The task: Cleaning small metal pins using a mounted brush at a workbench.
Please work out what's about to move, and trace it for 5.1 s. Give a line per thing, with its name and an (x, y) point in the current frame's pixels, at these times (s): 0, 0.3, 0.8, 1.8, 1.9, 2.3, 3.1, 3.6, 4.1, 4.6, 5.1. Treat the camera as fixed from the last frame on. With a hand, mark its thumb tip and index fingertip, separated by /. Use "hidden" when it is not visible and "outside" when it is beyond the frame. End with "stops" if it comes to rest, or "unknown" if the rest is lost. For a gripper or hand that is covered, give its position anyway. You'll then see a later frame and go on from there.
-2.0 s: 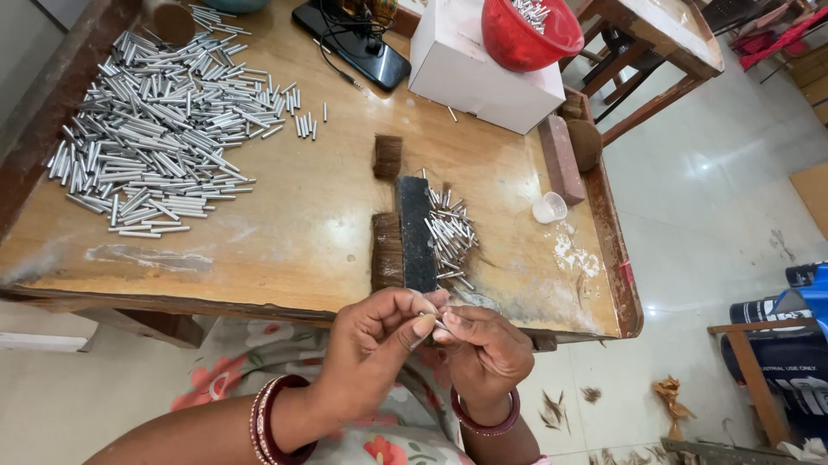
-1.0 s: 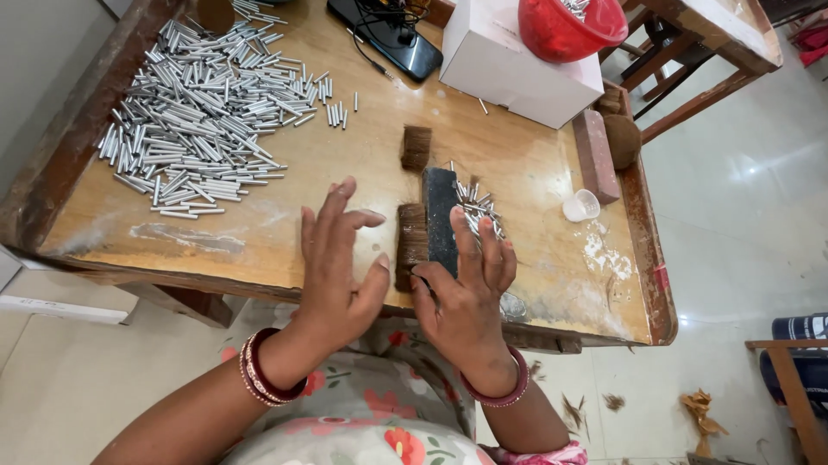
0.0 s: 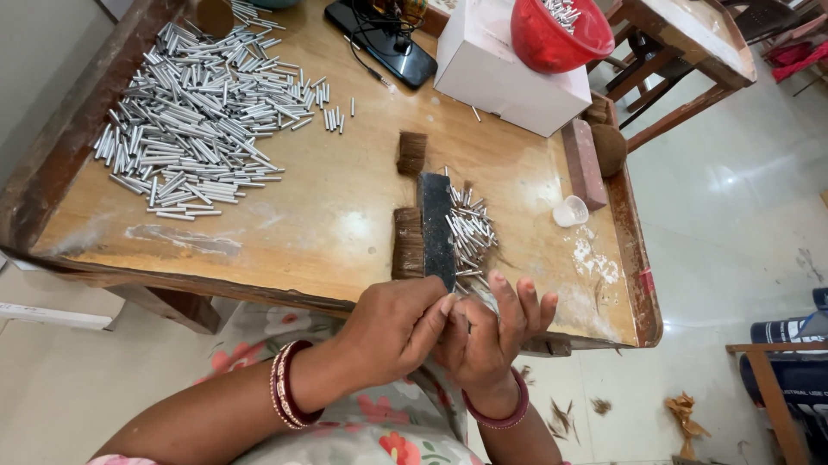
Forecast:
small silver metal tube: hidden hidden hidden hidden hidden (470, 256) (470, 303) (475, 313) (473, 319) hidden hidden
small tuft of brown bristles: hidden (452, 329) (446, 314) (509, 307) (511, 308) (502, 312) (498, 328) hidden hidden hidden hidden
left hand: (448, 306)/(434, 311) (446, 316)/(434, 317) (445, 309)/(431, 319) (312, 121)/(308, 115) (309, 122)/(303, 109) (431, 258)/(459, 244) (454, 288)/(457, 292) (458, 305)/(461, 299) (461, 318)/(461, 317) (429, 267)/(427, 232) (407, 280)/(389, 216)
right hand: (457, 308)/(466, 304) (463, 314)/(455, 312) (440, 320)/(448, 304) (495, 296)/(494, 295) (495, 296)/(494, 296) (490, 304)/(487, 300) (481, 309)/(490, 310) (483, 319)/(499, 318) (473, 320)/(486, 316) (495, 263)/(500, 251) (433, 294)/(443, 285)

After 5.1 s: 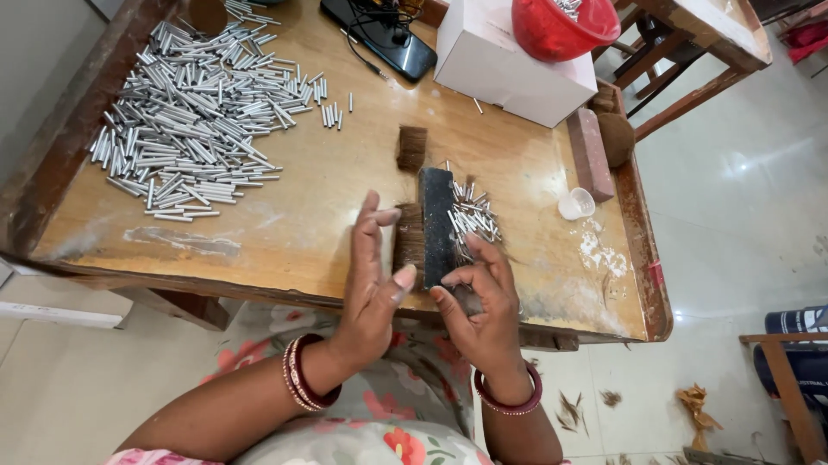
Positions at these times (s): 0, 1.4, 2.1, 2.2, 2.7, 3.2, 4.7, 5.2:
small silver metal tube: hidden hidden hidden hidden hidden (461, 294) (465, 318) (465, 321)
small tuft of brown bristles: hidden (451, 326) (442, 307) (443, 309) (507, 314) (476, 305) hidden hidden
left hand: (409, 276)/(390, 210) (447, 310)/(445, 308) (441, 310)/(426, 319) (437, 304)/(426, 316) (250, 119)/(252, 118) (448, 282)/(451, 282) (454, 314)/(455, 313) (451, 320)/(451, 317)
right hand: (437, 289)/(448, 280) (460, 307)/(458, 293) (439, 312)/(449, 305) (445, 303)/(452, 303) (494, 305)/(494, 301) (490, 312)/(481, 306) (469, 315)/(479, 314) (465, 324)/(479, 326)

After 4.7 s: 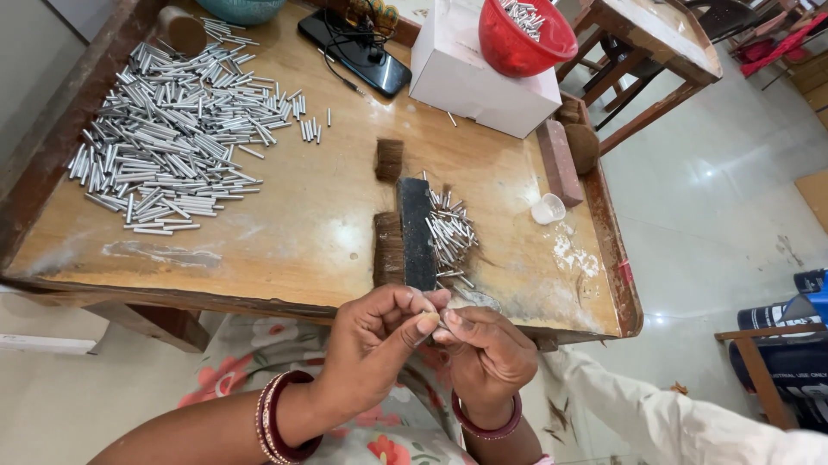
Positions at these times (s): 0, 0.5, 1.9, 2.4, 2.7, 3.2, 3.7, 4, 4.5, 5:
small tuft of brown bristles: hidden hidden hidden hidden (422, 324) (408, 307) (430, 316) (482, 319) (484, 311) (474, 317)
left hand: (428, 319)/(429, 319) (426, 326)/(426, 323) (378, 307)/(375, 283) (385, 302)/(374, 271) (419, 312)/(405, 317) (397, 301)/(390, 308) (422, 321)/(411, 328) (260, 159)/(263, 156) (356, 209)/(361, 209) (428, 286)/(432, 291)
right hand: (443, 320)/(453, 319) (441, 330)/(453, 331) (389, 297)/(391, 292) (432, 298)/(438, 291) (432, 313)/(438, 308) (435, 326)/(437, 310) (427, 318)/(430, 313) (467, 312)/(469, 307) (469, 301)/(468, 303) (464, 313)/(457, 309)

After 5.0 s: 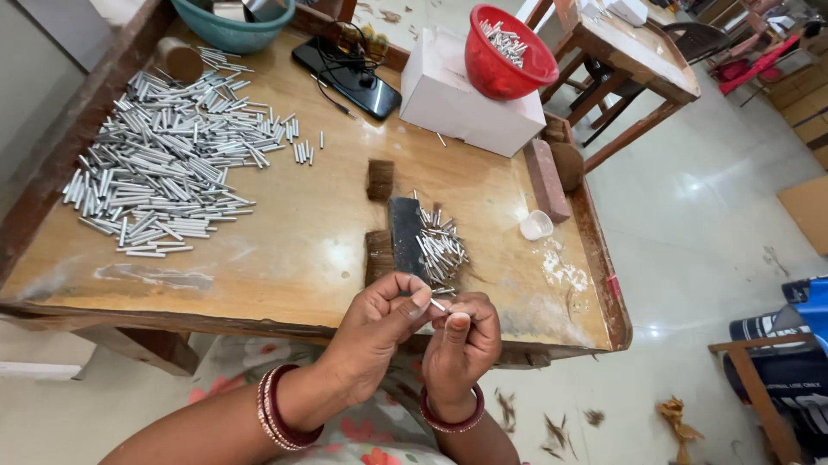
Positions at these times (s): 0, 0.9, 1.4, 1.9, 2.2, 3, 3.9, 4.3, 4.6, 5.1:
small silver metal tube: (437, 305) (439, 321) (440, 328) (438, 332) (444, 271) hidden hidden hidden hidden hidden
small tuft of brown bristles: hidden hidden hidden hidden hidden hidden (430, 334) (419, 344) (410, 317) (416, 331)
left hand: (423, 292)/(427, 297) (421, 315)/(425, 313) (426, 324)/(425, 326) (424, 330)/(423, 330) (396, 289)/(389, 248) (340, 273)/(315, 230) (405, 318)/(395, 319) (413, 333)/(403, 335) (401, 316)/(394, 324) (409, 329)/(397, 327)
right hand: (458, 318)/(451, 315) (441, 333)/(462, 325) (444, 325)/(449, 324) (441, 333)/(449, 330) (452, 280)/(457, 276) (381, 311)/(385, 300) (422, 321)/(428, 312) (433, 328)/(425, 326) (415, 334)/(417, 309) (421, 331)/(422, 328)

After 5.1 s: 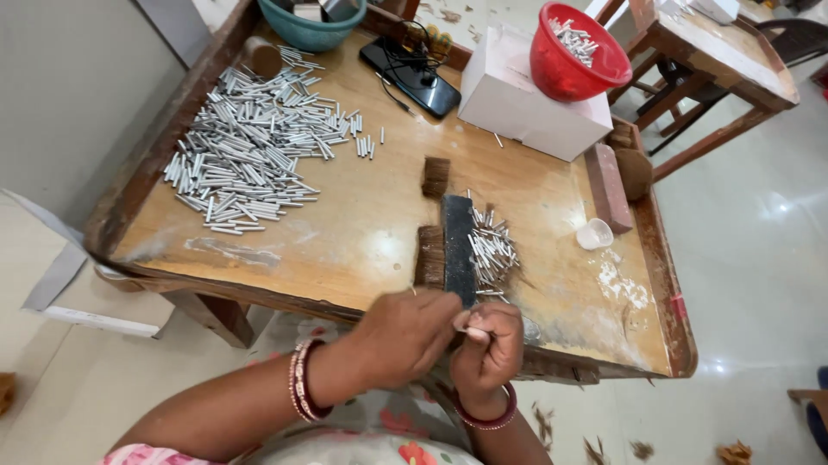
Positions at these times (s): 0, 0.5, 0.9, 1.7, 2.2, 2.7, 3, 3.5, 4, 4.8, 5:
small silver metal tube: hidden hidden (466, 261) (488, 315) (491, 324) (486, 327) (488, 331) hidden hidden hidden hidden
small tuft of brown bristles: (466, 324) (533, 327) (510, 324) (500, 326) hidden hidden hidden hidden hidden hidden hidden
left hand: (458, 322)/(446, 318) (292, 156)/(294, 155) (448, 267)/(460, 254) (473, 305)/(478, 308) (475, 318)/(480, 315) (473, 321)/(481, 322) (475, 326)/(478, 327) (439, 310)/(450, 229) (435, 277)/(420, 219) (429, 300)/(427, 291) (437, 303)/(429, 276)
right hand: (471, 325)/(471, 322) (521, 317)/(522, 313) (493, 316)/(493, 313) (502, 323)/(516, 320) (499, 328)/(513, 325) (488, 327)/(499, 326) (498, 329)/(501, 331) (505, 282)/(517, 263) (461, 299)/(472, 289) (449, 290)/(453, 286) (479, 308)/(485, 302)

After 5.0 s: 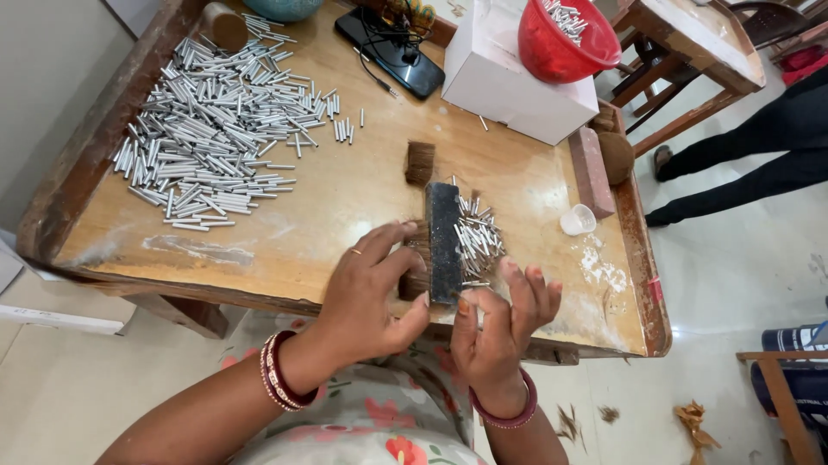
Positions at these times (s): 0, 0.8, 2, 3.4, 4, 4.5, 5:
small tuft of brown bristles: hidden (455, 302) (520, 313) hidden hidden hidden hidden
left hand: (423, 297)/(415, 269) (445, 302)/(436, 308) (344, 143)/(356, 131) (469, 303)/(471, 303) (466, 307)/(470, 313) (454, 305)/(459, 304) (422, 259)/(420, 223)
right hand: (467, 300)/(472, 294) (462, 327)/(464, 300) (506, 300)/(505, 299) (490, 315)/(504, 312) (475, 313)/(488, 311) (473, 312)/(487, 313) (519, 264)/(526, 253)

